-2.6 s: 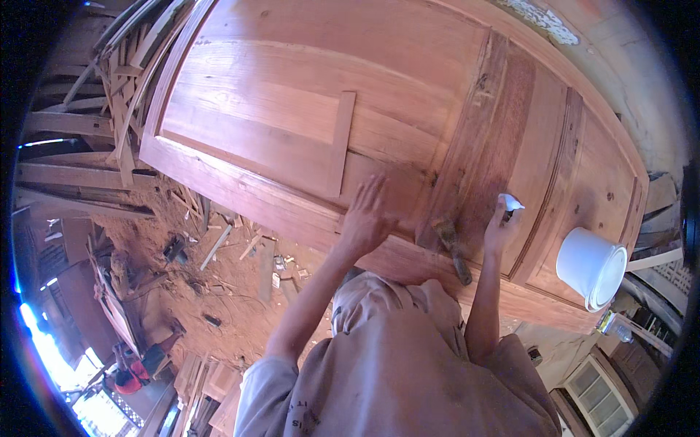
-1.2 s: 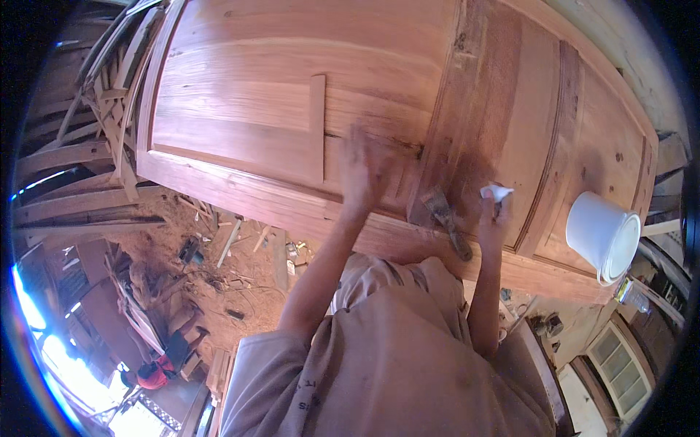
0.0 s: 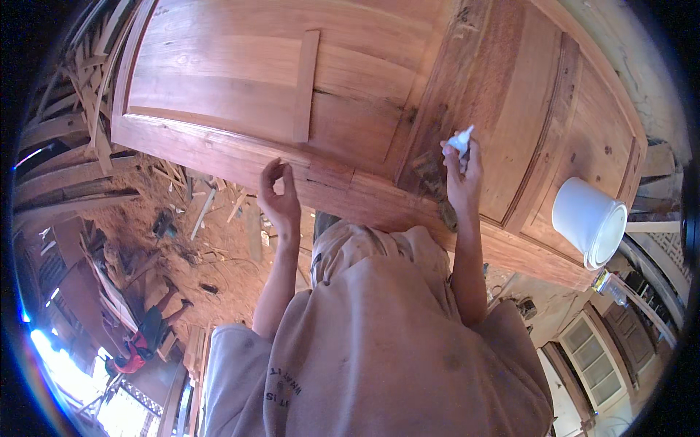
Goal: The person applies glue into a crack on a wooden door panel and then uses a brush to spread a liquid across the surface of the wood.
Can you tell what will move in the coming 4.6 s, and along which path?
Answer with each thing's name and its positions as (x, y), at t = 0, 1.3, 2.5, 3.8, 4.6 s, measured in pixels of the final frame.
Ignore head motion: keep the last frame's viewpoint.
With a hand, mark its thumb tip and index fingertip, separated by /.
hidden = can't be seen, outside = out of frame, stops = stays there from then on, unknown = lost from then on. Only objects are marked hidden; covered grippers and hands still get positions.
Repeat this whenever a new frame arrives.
small white glue bottle: (460, 142) (414, 107) (408, 102) (395, 96) (406, 95)
left hand: (286, 168)/(277, 159) (257, 136)/(241, 129) stops
right hand: (449, 147)/(453, 138) (410, 110)/(418, 108) (404, 104)/(413, 105) (390, 98)/(400, 97) (405, 98)/(408, 100)

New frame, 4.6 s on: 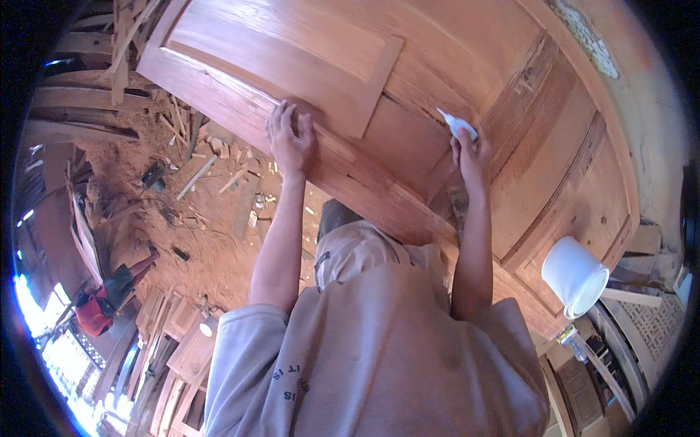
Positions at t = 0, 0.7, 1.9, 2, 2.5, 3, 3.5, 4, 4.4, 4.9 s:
small white glue bottle: (459, 127) (485, 170) (476, 146) (476, 146) (473, 142) (468, 137) (473, 150) (475, 151) (469, 145) (467, 140)
thin flat wooden strip: (375, 86) (334, 56) (253, 94) stops
left hand: (309, 116)/(294, 106) (326, 85)/(309, 73) (266, 119)/(250, 121) stops
right hand: (459, 129)/(458, 131) (486, 172)/(481, 171) (474, 146)/(476, 147) (475, 146)/(476, 148) (471, 142)/(472, 144) (464, 136)/(469, 136) (472, 149)/(473, 151) (473, 149)/(475, 151) (469, 144)/(470, 146) (466, 140)/(469, 141)

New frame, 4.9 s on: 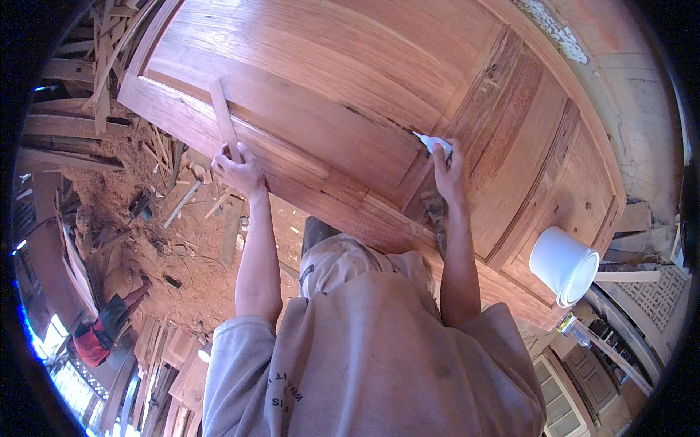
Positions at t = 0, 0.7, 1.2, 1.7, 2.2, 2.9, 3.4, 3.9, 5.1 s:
small white glue bottle: (435, 144) (426, 138) (445, 160) (437, 164) (434, 159) (415, 143) (401, 132) (382, 121) (376, 115)
right hand: (434, 144)/(438, 145) (423, 136)/(429, 138) (444, 160)/(444, 162) (437, 164)/(438, 164) (431, 159)/(434, 159) (412, 143)/(418, 145) (398, 132)/(406, 135) (378, 121)/(387, 122) (374, 115)/(383, 114)

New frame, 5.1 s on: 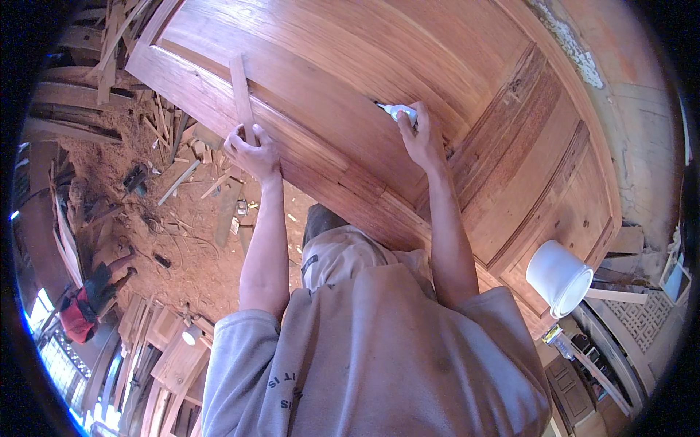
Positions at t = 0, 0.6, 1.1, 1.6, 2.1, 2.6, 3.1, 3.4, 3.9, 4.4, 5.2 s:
small white glue bottle: (401, 113) (440, 143) (451, 157) (449, 152) (442, 145) (437, 138) (453, 135) (436, 130) (429, 122) (419, 114) (405, 102)
right hand: (399, 112)/(407, 113) (441, 143)/(442, 143) (450, 157)/(453, 158) (448, 152)/(451, 153) (441, 143)/(444, 143) (437, 138)/(441, 139) (448, 136)/(449, 136) (436, 127)/(438, 128) (428, 121)/(431, 122) (416, 110)/(419, 113) (399, 100)/(406, 105)

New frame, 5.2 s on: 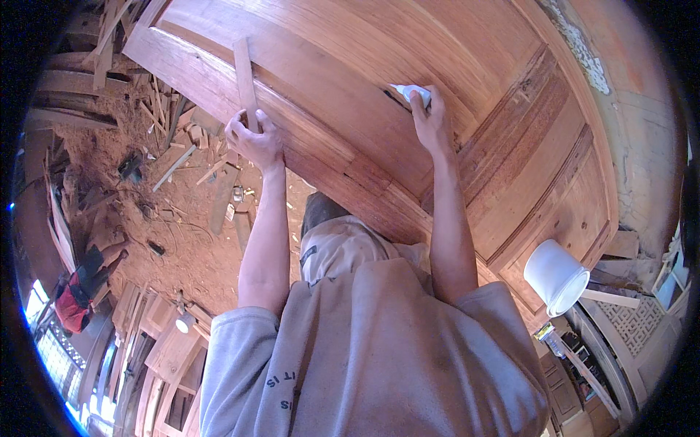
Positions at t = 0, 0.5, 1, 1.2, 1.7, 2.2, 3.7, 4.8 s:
small white glue bottle: (416, 94) (401, 79) (475, 125) (475, 145) (463, 134) (454, 125) (422, 94) (402, 73)
right hand: (410, 91)/(416, 97) (397, 76)/(403, 80) (479, 125)/(473, 124) (478, 143)/(473, 147) (462, 134)/(461, 137) (454, 124)/(453, 128) (422, 91)/(423, 96) (400, 69)/(406, 73)

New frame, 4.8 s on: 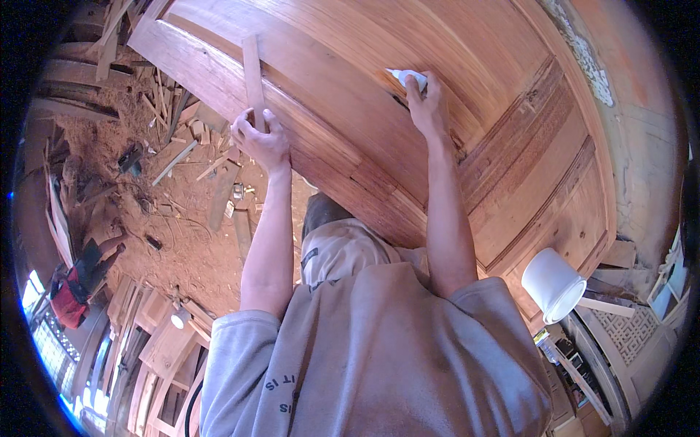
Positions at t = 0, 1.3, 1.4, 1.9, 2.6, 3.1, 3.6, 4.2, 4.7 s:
small white glue bottle: (411, 79) (485, 150) (484, 149) (483, 146) (475, 135) (469, 124) (460, 115) (458, 111) (447, 102)
right hand: (410, 74)/(415, 79) (486, 150)/(482, 152) (486, 150)/(482, 152) (485, 146)/(482, 148) (475, 135)/(475, 137) (470, 124)/(468, 125) (462, 114)/(460, 116) (458, 109)/(456, 111) (447, 100)/(450, 103)

